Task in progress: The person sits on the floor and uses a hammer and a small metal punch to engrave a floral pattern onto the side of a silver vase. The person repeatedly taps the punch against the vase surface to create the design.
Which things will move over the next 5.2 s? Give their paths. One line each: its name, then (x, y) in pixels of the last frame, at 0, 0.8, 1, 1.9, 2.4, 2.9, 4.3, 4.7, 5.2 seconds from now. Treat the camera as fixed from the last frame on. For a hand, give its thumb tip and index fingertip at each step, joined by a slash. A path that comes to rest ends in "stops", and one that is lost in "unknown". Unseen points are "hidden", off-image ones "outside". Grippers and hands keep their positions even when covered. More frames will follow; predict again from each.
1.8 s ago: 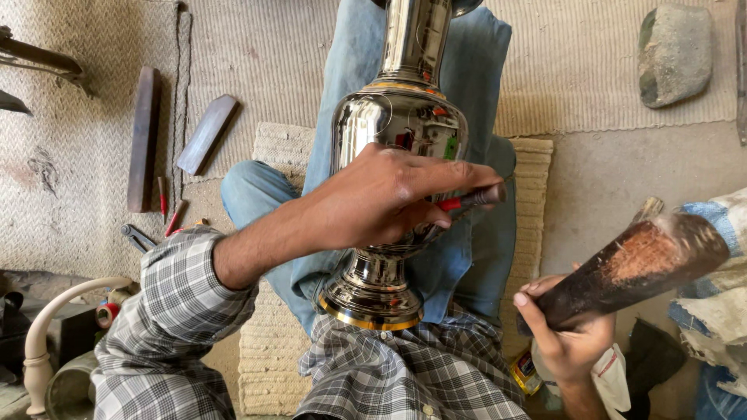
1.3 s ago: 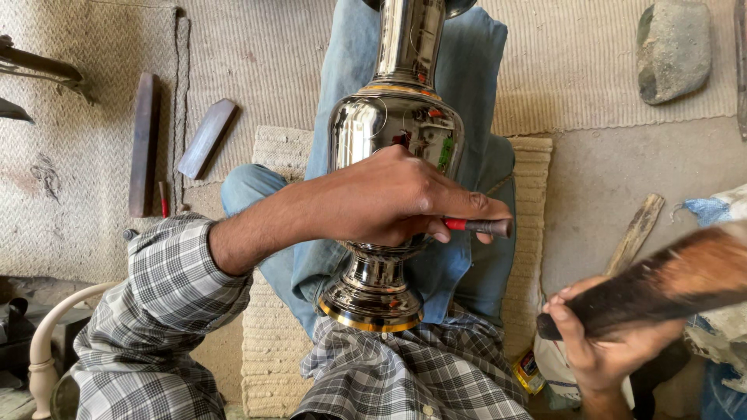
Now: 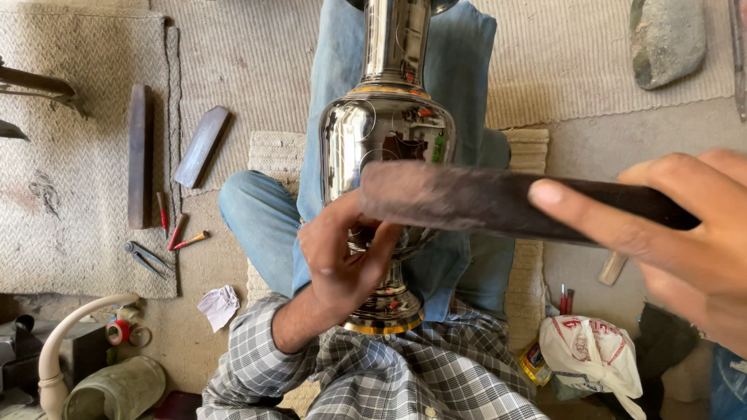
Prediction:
dark wooden mallet: (519, 204) (556, 238) (572, 232) (472, 208) (469, 217) (485, 190) (537, 260) (546, 315) (553, 291)
small metal punch with red band: (420, 216) (463, 229) (462, 225) hidden hidden hidden (468, 248) (465, 276) (465, 188)
left hand: (396, 213)/(380, 192) (436, 238)/(494, 207) (430, 231)/(492, 204) (377, 232)/(350, 214) (376, 234)/(325, 207) (388, 217)/(375, 212) (443, 248)/(496, 241) (448, 269)/(497, 280) (452, 220)/(492, 174)
right hand: (619, 238)/(565, 178) (555, 269)/(606, 249) (545, 263)/(587, 240) (616, 228)/(508, 190) (627, 243)/(510, 185) (599, 227)/(535, 152) (522, 282)/(543, 269) (512, 287)/(535, 282) (449, 296)/(490, 256)

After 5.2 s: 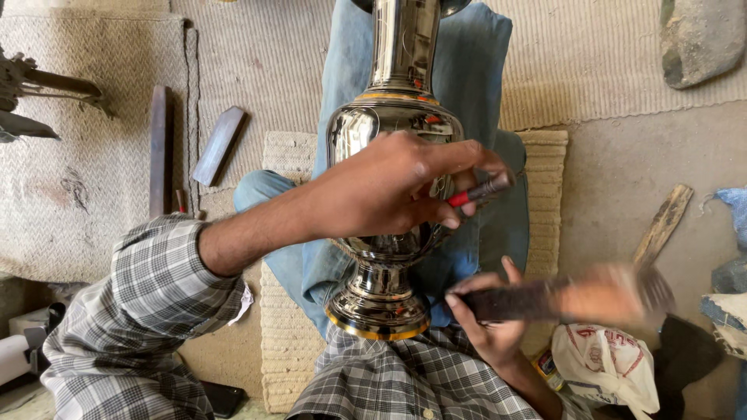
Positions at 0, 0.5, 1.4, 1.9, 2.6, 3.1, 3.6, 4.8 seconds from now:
dark wooden mallet: (566, 299) (651, 329) (688, 264) (552, 192) (502, 165) (515, 177) (518, 171) (637, 240)
small metal punch with red band: (474, 194) (483, 244) (471, 202) (443, 200) (367, 208) (360, 213) (386, 207) (476, 228)
left hand: (460, 225)/(502, 181) (454, 257)/(524, 246) (447, 224)/(498, 178) (415, 215)/(455, 166) (393, 221)/(360, 198) (389, 224)/(346, 205) (401, 217)/(371, 198) (450, 242)/(504, 211)
right hand: (458, 299)/(501, 261) (556, 315)/(659, 312) (615, 259)/(658, 253) (602, 237)/(625, 172) (649, 198)/(534, 153) (639, 198)/(546, 154) (658, 200)/(554, 159) (557, 278)/(584, 250)

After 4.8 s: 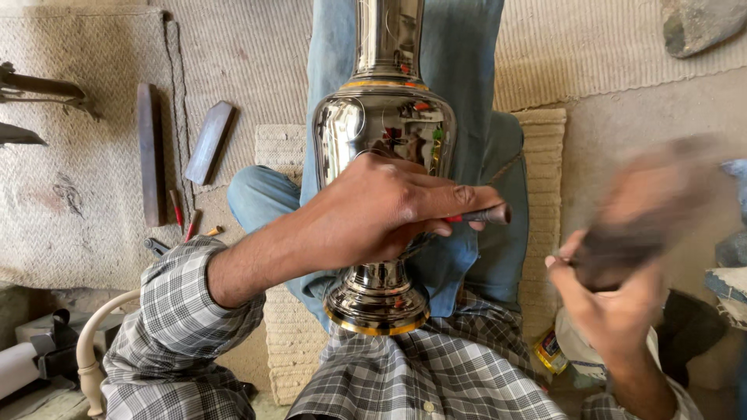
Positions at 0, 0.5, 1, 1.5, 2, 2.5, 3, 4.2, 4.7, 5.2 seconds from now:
dark wooden mallet: (640, 218) (550, 237) (698, 132) (596, 156) (569, 242) (643, 307) (556, 277) (659, 327) (624, 317) (565, 287)
small metal punch with red band: (474, 216) (466, 216) (391, 197) (439, 197) (474, 226) (476, 258) (480, 248) (456, 230) (469, 262) (481, 234)
left hand: (449, 231)/(501, 197) (439, 213)/(483, 191) (405, 207)/(386, 182) (431, 212)/(447, 174) (447, 235)/(499, 216) (449, 270)/(513, 259) (448, 255)/(512, 249) (437, 245)/(489, 218) (446, 271)/(502, 271) (452, 254)/(513, 248)
right hand: (559, 260)/(586, 231) (549, 267)/(594, 234) (617, 219)/(632, 183) (622, 235)/(625, 157) (556, 278)/(588, 254) (535, 285)/(577, 280) (508, 290)/(565, 271) (571, 295)/(704, 317) (535, 289)/(576, 287) (530, 284)/(588, 283)

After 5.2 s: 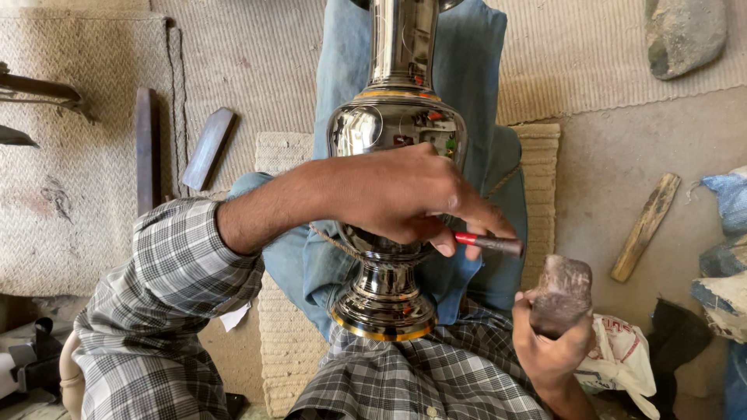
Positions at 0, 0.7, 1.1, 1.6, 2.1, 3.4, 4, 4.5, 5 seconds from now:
dark wooden mallet: (560, 296) (556, 275) (563, 217) (550, 146) (497, 169) (693, 226) (663, 231) (550, 129) (537, 111)
small metal punch with red band: (483, 243) (478, 250) (460, 213) (411, 202) (376, 222) (473, 167) (483, 199) (402, 175) (401, 169)
left hand: (455, 262)/(515, 257) (446, 250)/(508, 244) (432, 218)/(476, 187) (412, 215)/(415, 183) (401, 226)/(380, 214) (457, 193)/(492, 141) (454, 208)/(509, 166) (417, 187)/(391, 146) (423, 184)/(395, 149)
right hand: (525, 293)/(583, 292) (552, 287)/(619, 278) (590, 254)/(632, 209) (647, 215)/(616, 124) (635, 203)/(542, 154) (567, 277)/(604, 254) (656, 259)/(689, 232) (658, 156)/(626, 80) (664, 137)/(604, 79)

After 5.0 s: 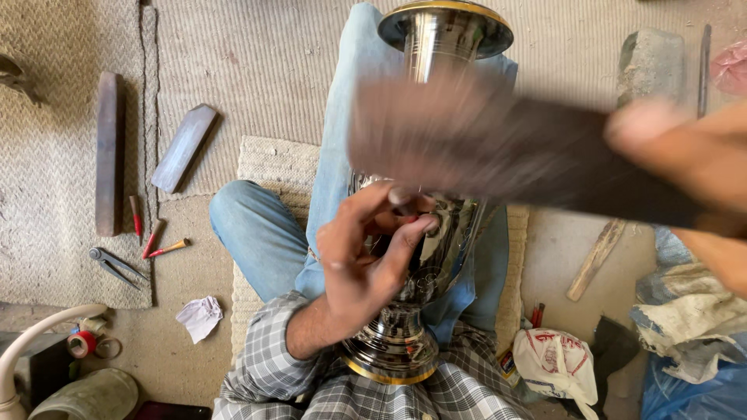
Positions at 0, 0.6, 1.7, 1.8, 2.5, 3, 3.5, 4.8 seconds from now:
dark wooden mallet: (531, 154) (692, 248) (529, 165) (516, 141) (487, 178) (609, 72) (543, 131) (557, 297)
small metal punch with red band: (409, 204) (486, 236) (398, 207) (381, 211) (389, 232) (394, 208) (427, 201) (485, 283)
left hand: (427, 219)/(406, 185) (440, 237)/(522, 213) (416, 223)/(401, 179) (408, 227)/(381, 189) (406, 230)/(371, 207) (419, 223)/(390, 188) (436, 221)/(425, 172) (463, 279)/(533, 274)
right hand: (636, 193)/(596, 139) (621, 284)/(641, 283) (615, 198)/(579, 119) (612, 190)/(538, 122) (619, 189)/(524, 152) (626, 180)/(554, 116) (604, 196)/(569, 116) (550, 300)/(599, 295)

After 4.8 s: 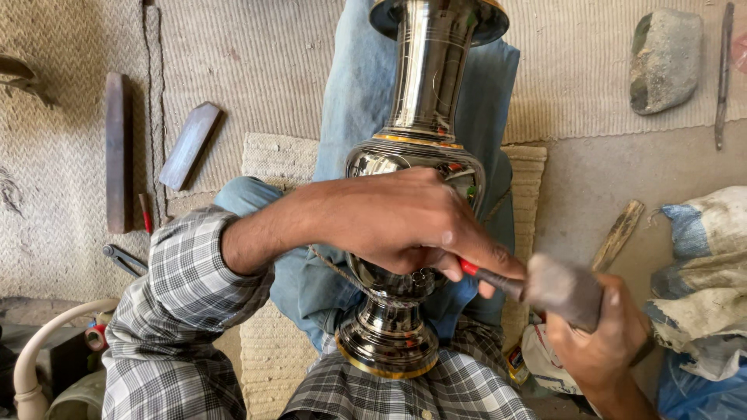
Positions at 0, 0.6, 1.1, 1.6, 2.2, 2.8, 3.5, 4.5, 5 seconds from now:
dark wooden mallet: (566, 292) (678, 344) (587, 238) (587, 94) (535, 136) (505, 113) (567, 172) (586, 212) (694, 120)
small metal punch with red band: (487, 276) (499, 258) (493, 225) (420, 184) (383, 191) (391, 194) (434, 194) (430, 173) (404, 195)
left hand: (465, 273)/(536, 268) (461, 253)/(537, 256) (445, 228)/(524, 197) (428, 204)/(420, 156) (412, 204)/(375, 179) (418, 208)/(382, 179) (444, 212)/(448, 161) (442, 210)/(453, 150) (425, 211)/(400, 167)
right hand: (559, 294)/(610, 288) (602, 302)/(713, 315) (599, 268)/(645, 235) (673, 175)/(596, 131) (664, 134)/(563, 115) (644, 148)/(569, 111) (654, 212)/(638, 156) (572, 259)/(626, 197) (622, 196)/(639, 173)

